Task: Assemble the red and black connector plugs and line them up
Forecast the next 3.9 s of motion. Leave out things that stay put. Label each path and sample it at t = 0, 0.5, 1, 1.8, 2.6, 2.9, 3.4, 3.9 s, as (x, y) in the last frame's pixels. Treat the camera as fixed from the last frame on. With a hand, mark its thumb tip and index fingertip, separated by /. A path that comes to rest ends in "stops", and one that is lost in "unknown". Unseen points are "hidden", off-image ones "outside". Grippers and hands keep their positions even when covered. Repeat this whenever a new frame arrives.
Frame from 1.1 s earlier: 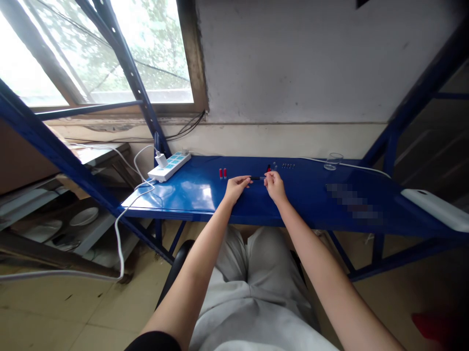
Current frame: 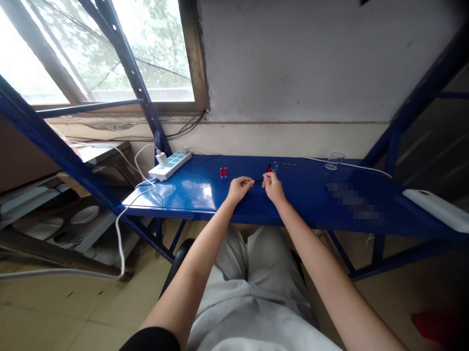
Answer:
black connector sleeve: (258, 180) (258, 183) (258, 182) (248, 164) (230, 172) stops
metal plug core: hidden hidden hidden (248, 170) (230, 176) stops
left hand: (255, 182)/(254, 182) (255, 183)/(254, 184) (255, 183)/(254, 184) (250, 164)/(249, 163) (229, 168)/(230, 168) stops

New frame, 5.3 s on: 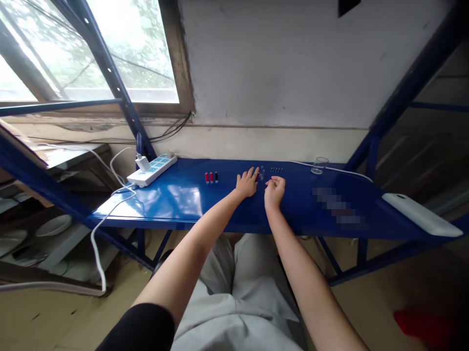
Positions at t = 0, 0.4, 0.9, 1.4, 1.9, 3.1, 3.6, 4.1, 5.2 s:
red connector sleeve: hidden hidden (242, 184) (238, 183) (236, 183) (242, 185) (245, 187) (252, 183) (224, 176)
metal plug core: hidden hidden hidden hidden (249, 179) (248, 185) hidden hidden (224, 181)
left hand: (257, 183)/(259, 168) (254, 177)/(253, 177) (240, 185)/(240, 184) (236, 184)/(236, 184) (233, 183)/(232, 182) (238, 184)/(238, 185) (243, 187)/(242, 188) (251, 183)/(250, 183) (222, 173)/(226, 173)
right hand: (272, 182)/(272, 177) (271, 183)/(269, 179) (255, 185)/(260, 180) (254, 182)/(260, 178) (253, 180)/(253, 181) (252, 179)/(251, 183) (253, 180)/(249, 182) stops

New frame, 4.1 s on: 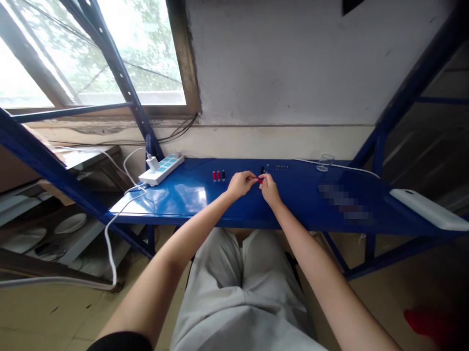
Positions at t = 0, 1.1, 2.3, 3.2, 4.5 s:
red connector sleeve: (259, 180) (231, 174) stops
black connector sleeve: (262, 170) (262, 170) (262, 170) (262, 170) (253, 178)
left hand: (257, 180)/(257, 180) (229, 171)/(232, 171) (228, 172)/(229, 171) (259, 180)/(260, 165) (251, 180)/(250, 180)
right hand: (264, 178)/(259, 178) (261, 180)/(258, 178) (260, 180)/(258, 179) (276, 178)/(272, 175) (261, 180)/(262, 174)

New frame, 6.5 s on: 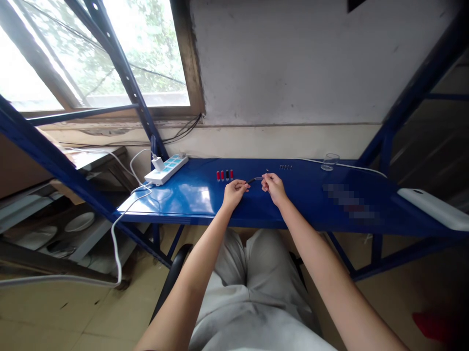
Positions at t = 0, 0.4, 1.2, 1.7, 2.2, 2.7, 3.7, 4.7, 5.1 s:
black connector sleeve: (251, 181) (253, 184) (247, 184) (245, 175) (237, 174) stops
metal plug core: (258, 178) (258, 183) hidden hidden (237, 178) stops
left hand: (249, 184)/(247, 184) (251, 185)/(248, 185) (245, 182)/(244, 178) (225, 179)/(226, 178) (220, 181)/(221, 180) (217, 183)/(219, 180) (239, 184)/(242, 187) (244, 188)/(246, 190) (244, 188)/(247, 191)
right hand: (265, 173)/(265, 177) (259, 177)/(260, 181) (249, 186)/(251, 185) (242, 181)/(244, 181) (237, 180)/(238, 179) (237, 180)/(237, 180) (263, 181)/(260, 181) (258, 187)/(255, 187) (258, 186)/(255, 187)

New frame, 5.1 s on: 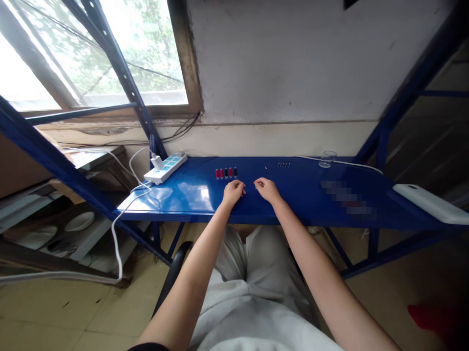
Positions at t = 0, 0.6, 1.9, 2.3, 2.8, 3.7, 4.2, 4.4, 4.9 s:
black connector sleeve: (235, 171) (235, 171) (235, 171) (240, 173) (245, 183) stops
metal plug core: (235, 175) (235, 175) (235, 177) hidden hidden (250, 179) stops
left hand: (243, 185)/(245, 188) (227, 176)/(231, 181) (227, 177)/(229, 184) (229, 177)/(230, 185) (246, 180)/(244, 181) (244, 179)/(244, 178) (244, 178)/(243, 180) (243, 178)/(243, 182) (241, 176)/(241, 186)
right hand: (256, 184)/(253, 184) (247, 180)/(246, 176) (235, 177)/(237, 177) (240, 179)/(241, 179) (250, 185)/(249, 186) (252, 178)/(252, 184) stops

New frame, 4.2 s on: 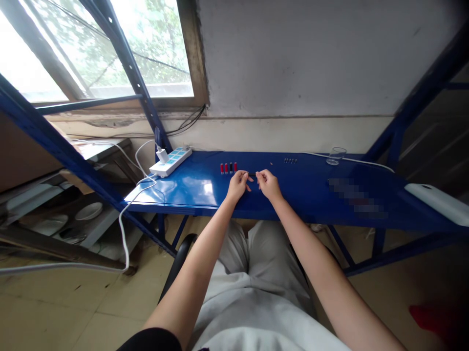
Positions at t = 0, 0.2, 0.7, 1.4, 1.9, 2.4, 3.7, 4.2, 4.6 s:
black connector sleeve: (250, 175) (250, 174) (249, 175) (247, 174) (251, 174) (251, 175) (250, 177) (252, 178) (272, 166)
right hand: (257, 173)/(258, 179) (257, 173)/(258, 179) (257, 174)/(257, 179) (255, 175)/(255, 177) (260, 172)/(260, 182) (260, 172)/(260, 181) (254, 176)/(254, 176) (250, 180)/(253, 182) (269, 170)/(273, 171)

